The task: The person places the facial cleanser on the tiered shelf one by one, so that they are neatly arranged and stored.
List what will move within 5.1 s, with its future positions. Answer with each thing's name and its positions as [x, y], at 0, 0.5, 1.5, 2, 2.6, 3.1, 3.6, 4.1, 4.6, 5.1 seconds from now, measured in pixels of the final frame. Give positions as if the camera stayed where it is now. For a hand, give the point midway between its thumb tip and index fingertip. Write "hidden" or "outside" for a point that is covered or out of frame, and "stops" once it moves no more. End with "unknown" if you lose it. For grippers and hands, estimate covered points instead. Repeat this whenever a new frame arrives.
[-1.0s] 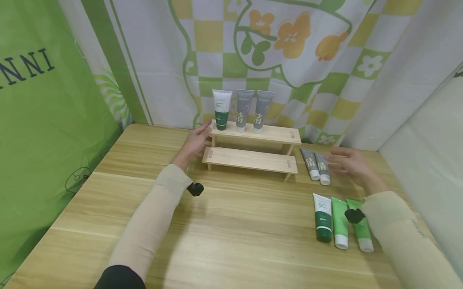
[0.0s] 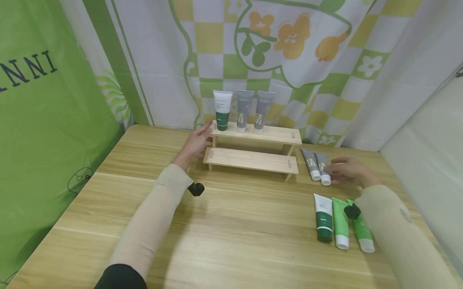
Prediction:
gray cleanser tube: [323, 169] [323, 169] [322, 168] [323, 169] [324, 163] [319, 146] [308, 130] [294, 118] [285, 114] [283, 114]
right hand: [331, 165] [328, 166] [325, 167] [325, 168] [325, 161] [322, 144] [312, 130] [298, 119] [289, 116] [287, 116]

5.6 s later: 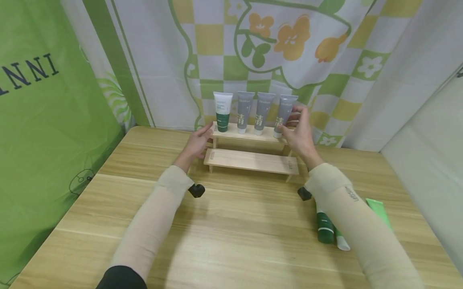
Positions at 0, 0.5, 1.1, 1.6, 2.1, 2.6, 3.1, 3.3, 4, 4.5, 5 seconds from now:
right hand: [288, 118] [286, 118] [287, 119] [305, 125] [316, 137] [322, 152] [322, 160] [320, 162] [314, 164] stops

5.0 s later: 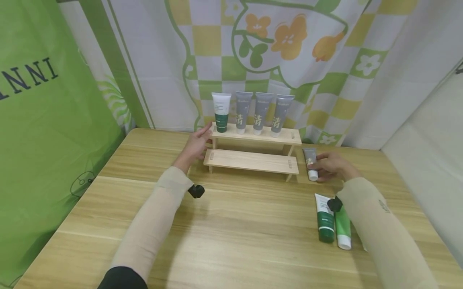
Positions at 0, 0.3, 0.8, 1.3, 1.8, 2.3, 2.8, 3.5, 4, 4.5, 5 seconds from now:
gray cleanser tube: [311, 164] [314, 160] [315, 145] [310, 127] [303, 116] stops
right hand: [314, 163] [315, 160] [318, 145] [313, 128] [306, 119] [303, 118] [303, 121] [302, 122] [302, 124] [309, 130] [331, 147]

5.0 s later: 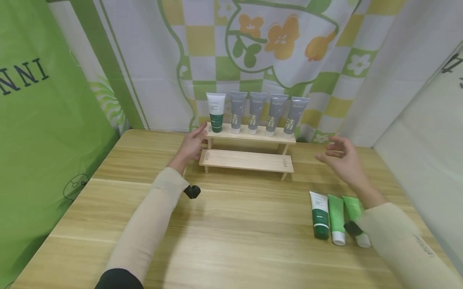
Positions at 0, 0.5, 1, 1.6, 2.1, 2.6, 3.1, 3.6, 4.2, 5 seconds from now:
light green cleanser tube: [372, 211] [372, 211] [372, 211] [372, 211] [373, 218] [371, 217] [368, 215] [354, 198] [319, 175] [263, 150]
right hand: [325, 146] [353, 175] [372, 198] [386, 208] [379, 210] [376, 209] [375, 207] [360, 193] [322, 172] [266, 151]

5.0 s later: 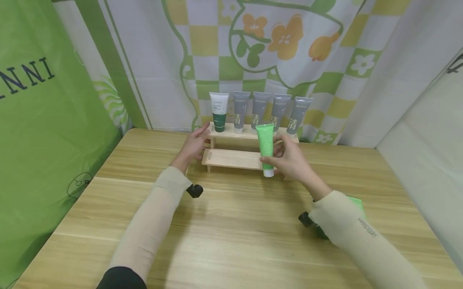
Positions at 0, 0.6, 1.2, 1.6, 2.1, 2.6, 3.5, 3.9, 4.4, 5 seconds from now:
light green cleanser tube: [266, 149] [241, 141] [227, 139] [222, 142] stops
right hand: [269, 151] [243, 142] [229, 140] [224, 142] [223, 142] [224, 145] [261, 157] [288, 170] [337, 188] [361, 203]

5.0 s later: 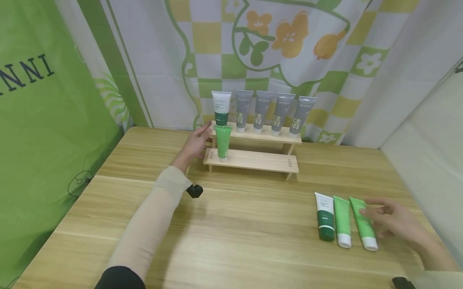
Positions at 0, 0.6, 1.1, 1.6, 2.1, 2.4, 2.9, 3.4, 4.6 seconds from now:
light green cleanser tube: [363, 223] [364, 222] [361, 221] [362, 219] [350, 201] [337, 191] [315, 173] [292, 160] [252, 141]
right hand: [365, 205] [362, 209] [361, 207] [362, 204] [345, 188] [331, 177] [311, 161] [292, 150] [254, 135]

